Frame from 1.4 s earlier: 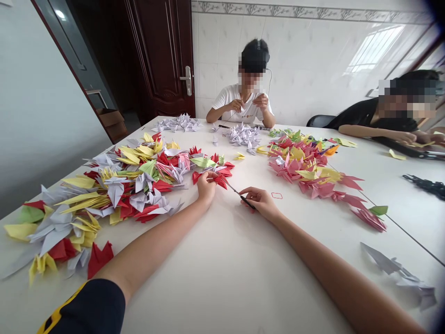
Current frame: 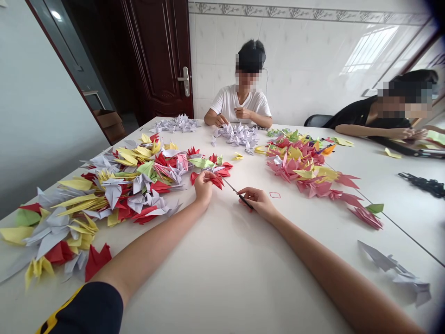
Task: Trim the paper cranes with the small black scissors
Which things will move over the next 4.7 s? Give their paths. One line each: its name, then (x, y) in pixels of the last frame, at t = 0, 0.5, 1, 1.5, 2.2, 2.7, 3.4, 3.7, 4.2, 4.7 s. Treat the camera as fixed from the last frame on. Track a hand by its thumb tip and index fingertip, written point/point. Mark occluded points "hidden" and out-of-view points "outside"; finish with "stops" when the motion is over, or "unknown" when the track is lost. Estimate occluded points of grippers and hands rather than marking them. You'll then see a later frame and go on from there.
red paper crane: (217, 182) (218, 182) (219, 183) (220, 184) (223, 187) stops
left hand: (212, 184)/(214, 177) (213, 184)/(216, 177) (214, 185)/(218, 178) (215, 186)/(220, 180) (218, 189)/(224, 184) (218, 189)/(224, 185) (219, 190)/(225, 185) (218, 190)/(224, 185) (217, 187)/(223, 182) (218, 187)/(222, 181)

